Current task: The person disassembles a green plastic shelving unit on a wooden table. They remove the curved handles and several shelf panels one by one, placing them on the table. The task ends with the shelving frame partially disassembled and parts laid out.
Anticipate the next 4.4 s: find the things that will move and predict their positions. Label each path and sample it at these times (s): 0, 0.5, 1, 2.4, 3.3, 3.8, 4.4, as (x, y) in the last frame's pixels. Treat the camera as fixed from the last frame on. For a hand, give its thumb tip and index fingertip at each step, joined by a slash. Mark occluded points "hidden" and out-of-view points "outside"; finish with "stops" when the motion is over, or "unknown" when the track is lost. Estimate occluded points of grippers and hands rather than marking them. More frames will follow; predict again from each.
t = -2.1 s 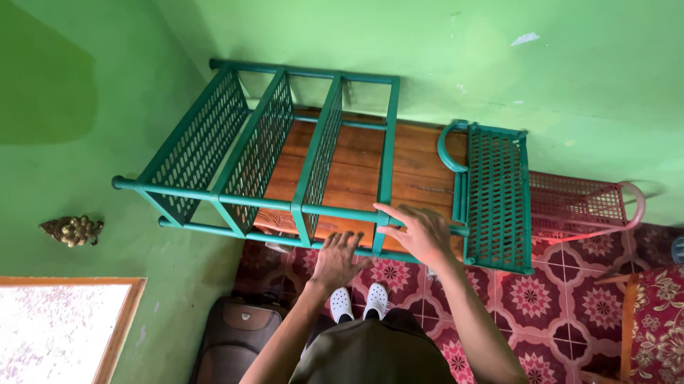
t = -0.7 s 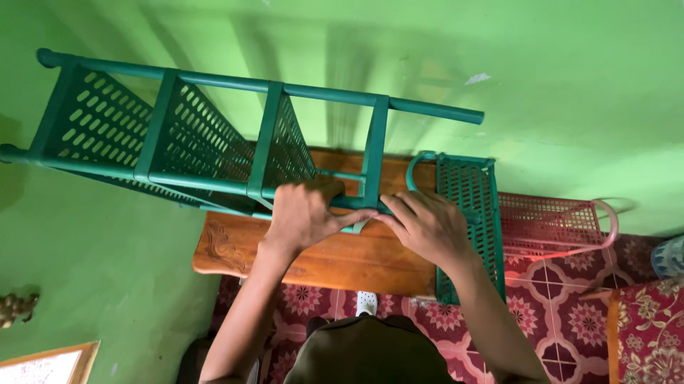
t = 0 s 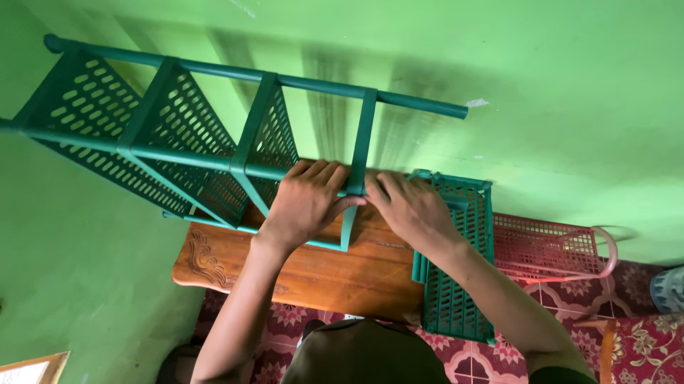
short green plastic tube: (419, 198) (423, 198) (416, 202) (375, 276) (418, 251) (417, 245) (417, 245)
left hand: (364, 201)/(343, 176) (364, 203)/(340, 182) (366, 204)/(340, 183) (374, 296)/(372, 284) (418, 259)/(409, 251) (410, 253)/(409, 254) (369, 230)/(334, 233)
right hand: (379, 192)/(375, 176) (378, 192)/(382, 185) (374, 206)/(401, 194) (373, 265)/(376, 254) (432, 262)/(427, 257) (424, 253)/(426, 260) (385, 237)/(389, 243)

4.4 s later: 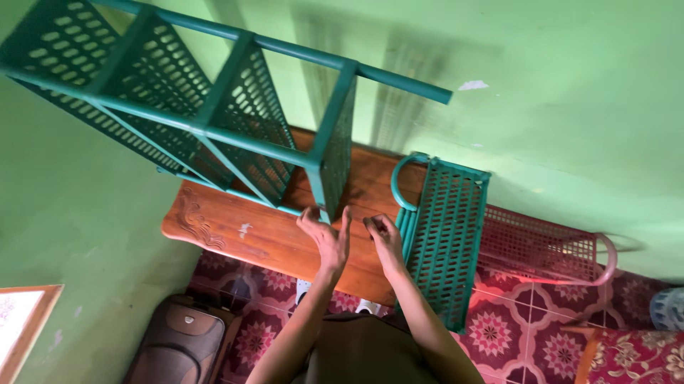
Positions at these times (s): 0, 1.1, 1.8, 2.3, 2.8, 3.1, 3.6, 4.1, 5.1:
green plastic shelving unit: (198, 117) (198, 117) (193, 120) (193, 110) (190, 101) (203, 130) stops
short green plastic tube: (404, 83) (396, 142) (397, 143) (404, 153) (437, 163) (434, 177) (431, 225) (425, 237) (420, 232)
left hand: (346, 210)/(312, 206) (305, 233)/(266, 226) (351, 147)/(357, 114) (353, 143)/(360, 118) (354, 140)/(358, 115) (376, 176)/(388, 148) (430, 246)/(416, 222) (418, 247)/(411, 239) (417, 247)/(408, 237)
right hand: (365, 220)/(368, 227) (369, 136)/(383, 125) (369, 141)/(386, 138) (365, 137)/(379, 134) (400, 142)/(422, 147) (420, 157)/(426, 170) (437, 196)/(426, 204) (431, 218)/(423, 219) (436, 246)/(427, 246)

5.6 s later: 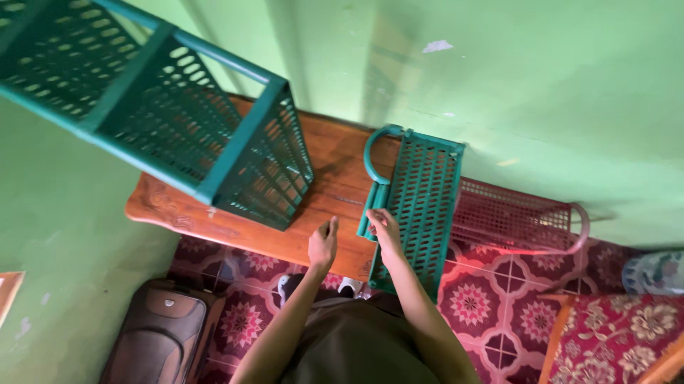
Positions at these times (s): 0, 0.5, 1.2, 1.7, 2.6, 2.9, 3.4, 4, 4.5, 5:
green plastic shelving unit: (150, 112) (150, 112) (125, 87) (140, 73) (131, 70) (129, 82) (133, 76) (131, 88) (129, 85) (133, 79)
left hand: (334, 219)/(333, 230) (264, 227)/(258, 226) (227, 194)/(215, 153) (244, 202)/(210, 176) (231, 186)/(223, 154) (250, 141)/(245, 115) (292, 109)/(303, 83) (307, 109)/(294, 82) (280, 110)/(271, 68) (135, 84)/(122, 49)
right hand: (369, 211)/(368, 216) (320, 218)/(326, 199) (235, 195)/(230, 160) (247, 187)/(243, 170) (229, 193)/(234, 147) (268, 149)/(293, 102) (310, 105)/(312, 97) (313, 105)/(318, 117) (300, 101)/(305, 111) (325, 93)/(314, 83)

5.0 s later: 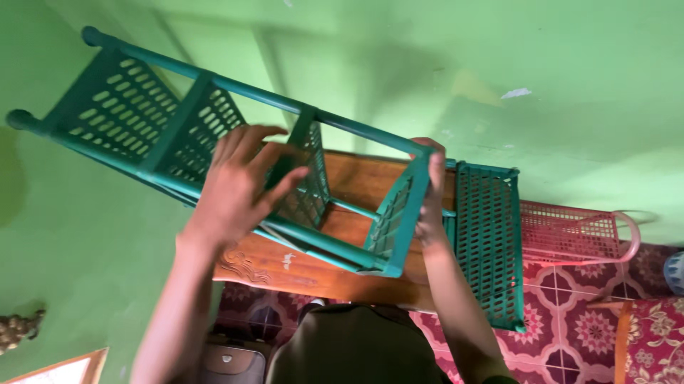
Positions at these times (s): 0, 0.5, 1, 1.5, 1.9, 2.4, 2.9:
green plastic shelving unit: (230, 155) (241, 154) (248, 163) (269, 194) (283, 215) stops
left hand: (305, 175)/(292, 147) (282, 238)/(252, 217) (298, 237)/(285, 236) (328, 250)/(308, 233) (333, 234)/(312, 216) (336, 207)/(318, 186) (332, 196)/(318, 181)
right hand: (440, 154)/(416, 143) (437, 234)/(424, 207) (358, 258)/(384, 239) (399, 263)/(417, 245) (405, 263)/(421, 242) (391, 239)/(419, 215) (385, 227)/(406, 200)

